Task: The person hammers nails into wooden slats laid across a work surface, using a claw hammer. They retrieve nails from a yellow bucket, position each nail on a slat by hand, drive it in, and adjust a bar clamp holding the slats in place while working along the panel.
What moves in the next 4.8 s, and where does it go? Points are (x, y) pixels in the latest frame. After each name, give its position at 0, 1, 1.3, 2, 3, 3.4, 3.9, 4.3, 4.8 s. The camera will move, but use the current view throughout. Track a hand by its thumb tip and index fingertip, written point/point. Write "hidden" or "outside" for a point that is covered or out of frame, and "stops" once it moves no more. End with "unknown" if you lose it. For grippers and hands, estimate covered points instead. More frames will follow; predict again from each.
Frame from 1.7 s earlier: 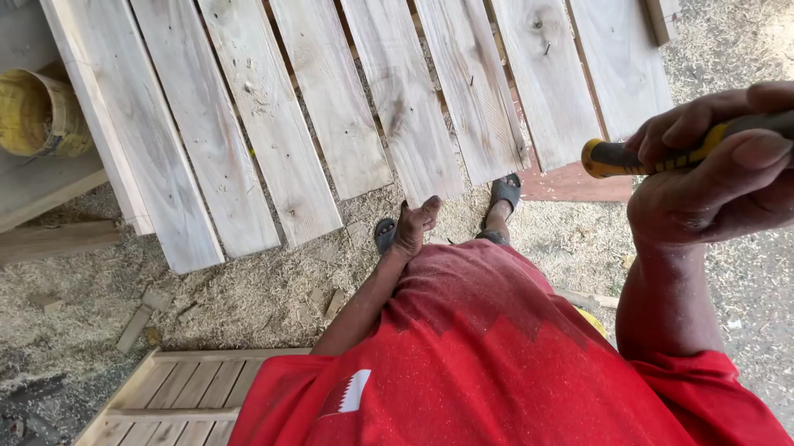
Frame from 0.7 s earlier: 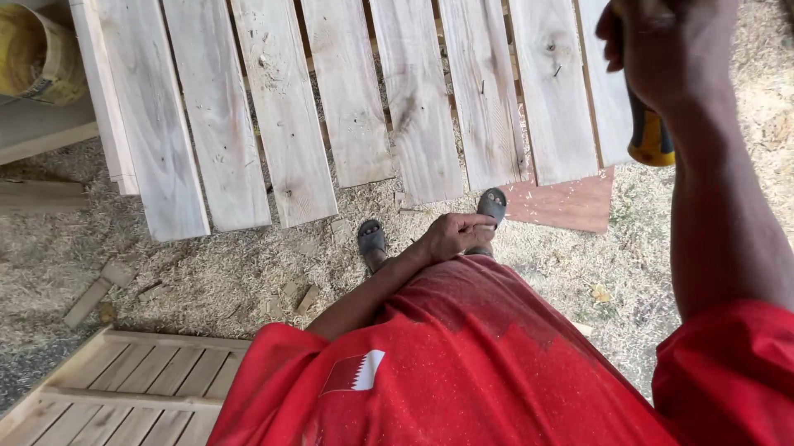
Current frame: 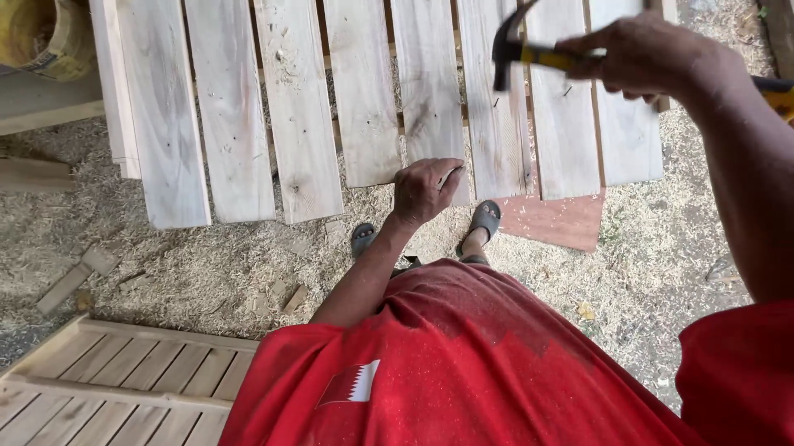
claw hammer with yellow and black handle: (620, 67) (686, 128) (592, 107) (580, 132) (622, 117) (608, 148) (597, 148) (700, 212) (778, 248)
left hand: (460, 171)/(457, 162) (461, 176)/(459, 170) (448, 181)/(450, 161) (475, 150)/(483, 145) (491, 155)/(496, 151) (496, 156)/(501, 151) (491, 164)/(493, 155) (424, 146)/(419, 144) (443, 145)/(440, 156)
right hand: (570, 62)/(562, 38) (627, 130)/(613, 130) (574, 131)/(588, 141) (570, 147)/(578, 161) (610, 132)/(624, 145) (599, 159)/(611, 169) (585, 161)/(602, 173) (692, 227)/(687, 235) (759, 225)/(758, 231)

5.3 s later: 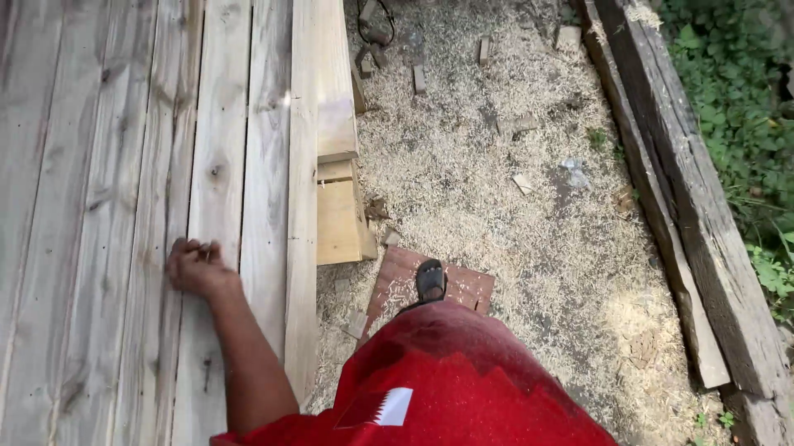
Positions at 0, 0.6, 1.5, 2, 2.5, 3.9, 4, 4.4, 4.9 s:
claw hammer with yellow and black handle: (553, 272) outside hidden hidden outside outside stops
left hand: (190, 252)/(179, 241) (368, 58)/(362, 55) outside/(330, 52) outside outside outside outside outside outside
right hand: (563, 364)/(556, 371) (599, 2)/outside outside unknown

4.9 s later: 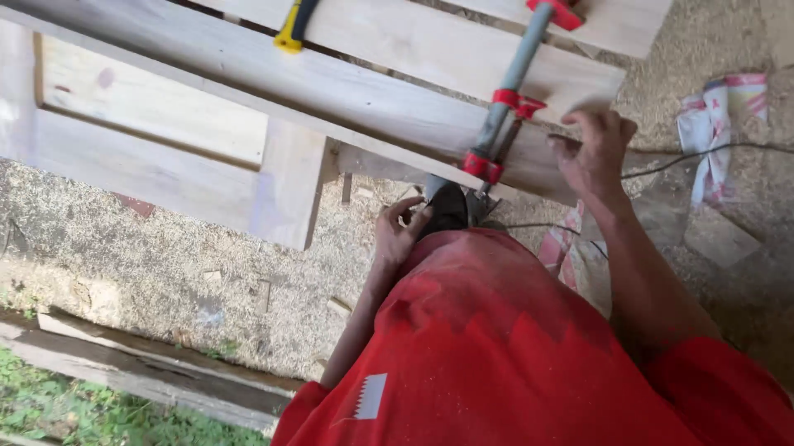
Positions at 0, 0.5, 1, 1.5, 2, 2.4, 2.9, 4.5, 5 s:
long metal pipe clamp with red jaws: (527, 56) (527, 56) (527, 56) (527, 56) outside outside outside outside outside
left hand: (425, 213)/(416, 201) (399, 172)/(397, 165) (451, 102)/(436, 99) (429, 35)/(413, 39) outside outside outside unknown
right hand: (553, 146)/(563, 129) (558, 152)/(570, 130) (653, 173)/(650, 160) outside outside outside outside outside outside

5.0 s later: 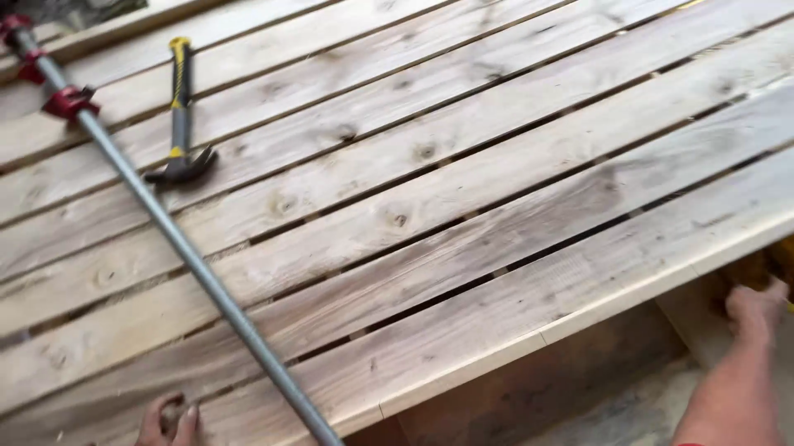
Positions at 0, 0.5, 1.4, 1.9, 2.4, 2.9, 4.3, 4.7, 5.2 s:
yellow plastic bucket: (767, 270) (698, 331) outside stops

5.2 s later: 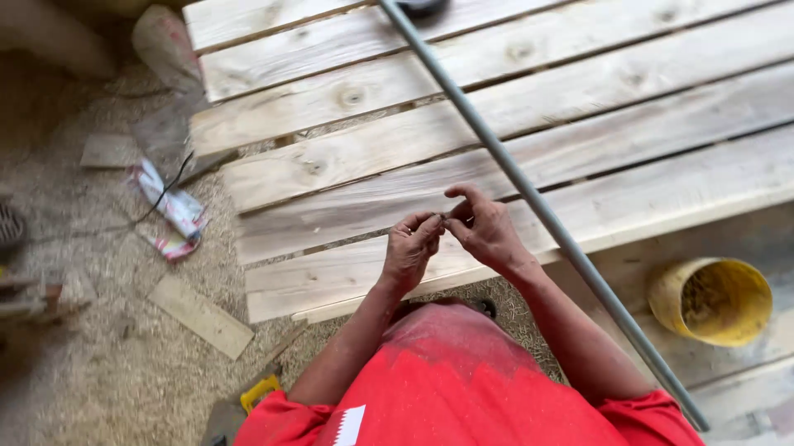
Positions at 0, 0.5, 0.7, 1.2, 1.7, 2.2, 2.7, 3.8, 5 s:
claw hammer with yellow and black handle: (422, 6) (422, 6) outside (542, 52) (778, 132) (769, 329) (735, 255) (665, 193) (645, 153)
handful of nails: (429, 228) (312, 244) (321, 267) (270, 309) (355, 180) (583, 149) (564, 146) hidden (590, 205)
left hand: (436, 217)/(443, 213) (309, 236)/(319, 234) (321, 267)/(324, 261) (265, 300)/(268, 299) (355, 177)/(354, 178) (603, 155)/(593, 154) (587, 151)/(584, 146) (581, 153)/(582, 149) (594, 175)/(611, 212)
right hand: (447, 221)/(450, 193) outside outside (543, 80)/(578, 76) (720, 149)/(748, 149) (711, 326)/(719, 331) (701, 265)/(709, 264) (632, 218)/(647, 217) (604, 193)/(613, 187)

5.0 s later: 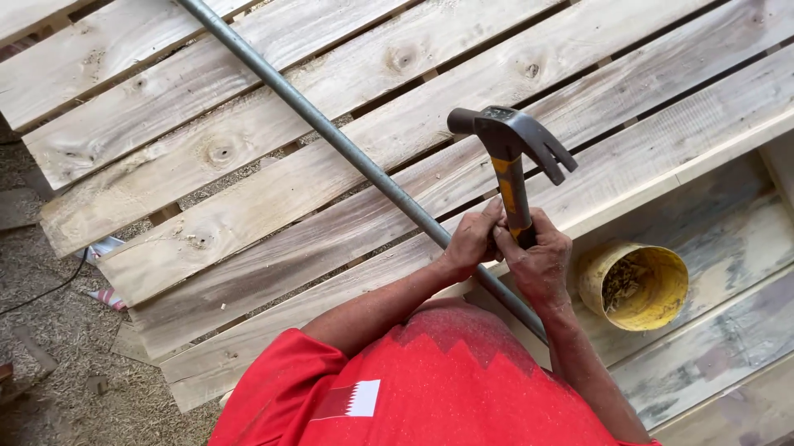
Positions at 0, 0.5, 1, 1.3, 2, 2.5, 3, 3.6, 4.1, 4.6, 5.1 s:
claw hammer with yellow and black handle: (516, 204) (565, 198) (549, 176) (534, 168) (515, 151) (544, 151) (469, 159) (526, 142) (512, 93) (468, 66) (480, 144)
handful of nails: (493, 229) (489, 230) hidden hidden hidden hidden (458, 185) (464, 179) hidden hidden hidden
small steel nail: hidden (515, 219) (453, 93) (450, 95) (450, 101) stops
small steel nail: hidden hidden hidden hidden hidden hidden hidden (484, 156) (415, 37) (411, 29) hidden
left hand: (491, 198)/(515, 232) (506, 221)/(511, 225) (453, 92)/(444, 101) (452, 91)/(440, 96) (454, 102)/(442, 104) (445, 99)/(442, 91) (460, 161)/(485, 179) (472, 156)/(482, 158) (413, 35)/(412, 32) (413, 35)/(413, 30) (452, 119)/(470, 147)
right hand: (498, 226)/(506, 218) (525, 212)/(537, 211) (534, 189)/(553, 162) (521, 186)/(550, 143) (502, 168)/(527, 126) (522, 164)/(538, 146) (468, 189)/(478, 172) (491, 153)/(511, 149) (502, 109)/(529, 55) (465, 97)/(474, 45) (462, 156)/(476, 145)

